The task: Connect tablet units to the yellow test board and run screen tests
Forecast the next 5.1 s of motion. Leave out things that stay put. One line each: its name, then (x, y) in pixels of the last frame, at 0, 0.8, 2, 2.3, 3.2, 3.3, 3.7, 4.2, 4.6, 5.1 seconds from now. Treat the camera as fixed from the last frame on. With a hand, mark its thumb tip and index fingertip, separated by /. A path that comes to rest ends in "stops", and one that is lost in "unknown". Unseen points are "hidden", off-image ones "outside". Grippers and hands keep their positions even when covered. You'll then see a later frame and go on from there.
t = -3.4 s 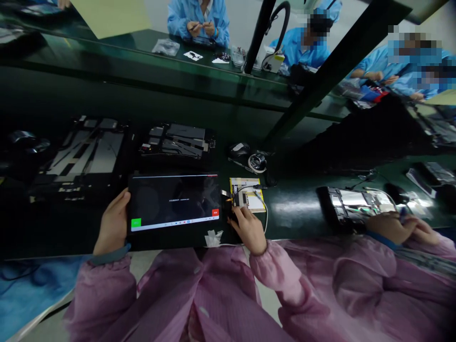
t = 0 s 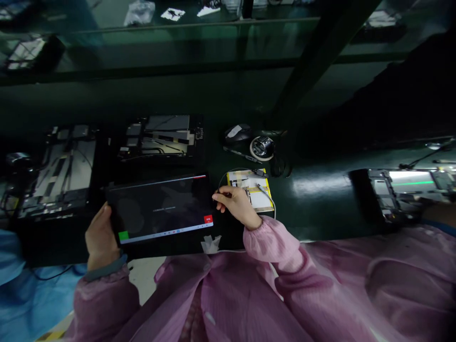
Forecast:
black tablet screen unit with silver back: (161, 209) (174, 203) (177, 197) (184, 197) (180, 196) (180, 197) (181, 198) (185, 195) stops
left hand: (113, 205)/(116, 198) (113, 207)/(120, 200) (131, 201)/(109, 171) (125, 189)/(128, 171) (121, 189)/(127, 172) (121, 189)/(128, 172) (122, 190)/(123, 172) (127, 190)/(130, 176) (116, 191)/(125, 177) (102, 197)/(129, 175)
right hand: (212, 194)/(216, 201) (218, 197)/(215, 194) (227, 187)/(227, 184) (232, 182)/(230, 182) (158, 227)/(154, 209) (159, 227)/(154, 209) (205, 234)/(196, 224) (202, 204)/(194, 191) (129, 173)/(131, 173) (196, 235)/(190, 238)

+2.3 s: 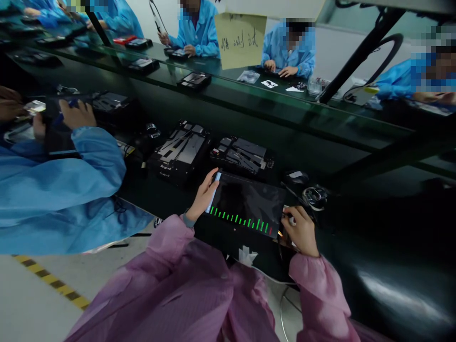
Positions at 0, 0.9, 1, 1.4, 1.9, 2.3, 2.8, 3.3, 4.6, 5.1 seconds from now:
black tablet screen unit with silver back: (246, 206) (246, 205) (246, 206) (245, 207) (241, 205) (244, 204) (244, 203) (243, 204) (234, 201) (238, 208)
left hand: (218, 180)/(217, 169) (215, 179)/(216, 169) (215, 179)/(217, 169) (215, 179)/(214, 168) (213, 181)/(214, 172) (210, 178)/(213, 171) (200, 177)/(212, 170) (203, 178)/(213, 171) (214, 183)/(214, 172) (290, 256)/(290, 243)
right hand: (286, 215)/(283, 214) (224, 218)/(227, 203) (225, 219)/(228, 204) (259, 244)/(257, 232) (270, 218)/(269, 206) (221, 170)/(219, 171) (257, 240)/(251, 239) (299, 281)/(293, 272) (320, 270)/(304, 253) (312, 263)/(305, 257)

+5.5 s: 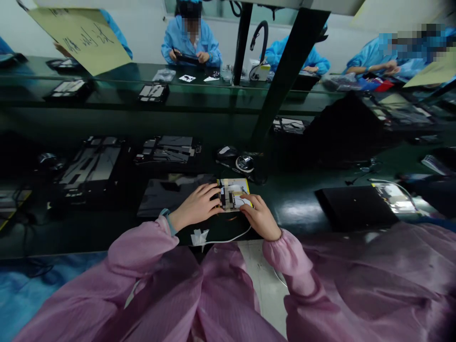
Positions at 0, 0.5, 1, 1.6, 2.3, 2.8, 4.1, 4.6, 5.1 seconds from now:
black tablet screen unit with silver back: (177, 197) (167, 197) (167, 195) (167, 195) (167, 195) (167, 195) (167, 195) (173, 194) (160, 196)
left hand: (221, 210)/(219, 204) (213, 198)/(213, 192) (221, 208)/(221, 209) (213, 207)/(213, 211) (214, 206)/(215, 212) (217, 213)/(218, 218) (214, 193)/(217, 193) (141, 196)/(139, 186) (130, 197)/(136, 188)
right hand: (244, 208)/(239, 210) (234, 209)/(231, 209) (223, 207)/(220, 204) (221, 203)/(217, 203) (221, 206)/(214, 204) (226, 208)/(222, 210) (223, 194)/(223, 193) (199, 203)/(198, 192) (213, 203)/(201, 193)

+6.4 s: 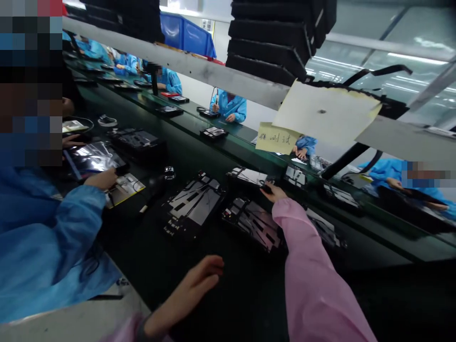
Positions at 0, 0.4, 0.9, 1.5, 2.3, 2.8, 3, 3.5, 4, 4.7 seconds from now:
black tablet screen unit with silver back: (250, 178) (232, 180) stops
black tablet screen unit with silver back: (253, 221) (252, 224) (256, 274) (223, 305) (226, 307) (230, 323) (233, 336) (232, 327) (233, 314) (237, 312)
left hand: (216, 271)/(220, 257) (254, 253)/(250, 241) (243, 287)/(249, 307) (222, 339)/(226, 295) (182, 314)/(191, 280) (182, 324)/(188, 299) (177, 323)/(186, 308) (215, 258)/(209, 254) (207, 263)/(209, 249) (207, 260)/(209, 245)
right hand: (266, 177)/(265, 178) (264, 209)/(266, 211) unknown

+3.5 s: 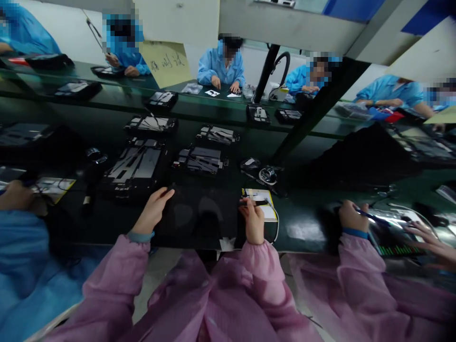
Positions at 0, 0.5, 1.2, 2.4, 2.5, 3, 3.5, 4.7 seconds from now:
black tablet screen unit with silver back: (201, 215) (201, 210) (203, 207) (204, 199) stops
left hand: (175, 190)/(172, 192) (171, 197)/(172, 189) (171, 196)/(170, 187) (255, 215)/(256, 214) (256, 215)/(257, 213) (251, 196)/(252, 196) (244, 207)/(241, 206) (245, 206)/(241, 207)
right hand: (249, 201)/(245, 200) (240, 205)/(240, 204) (248, 207)/(246, 206) (263, 212)/(260, 211) (262, 213)/(260, 212) (261, 220)/(256, 220) (259, 207)/(252, 207) (252, 210)/(245, 206)

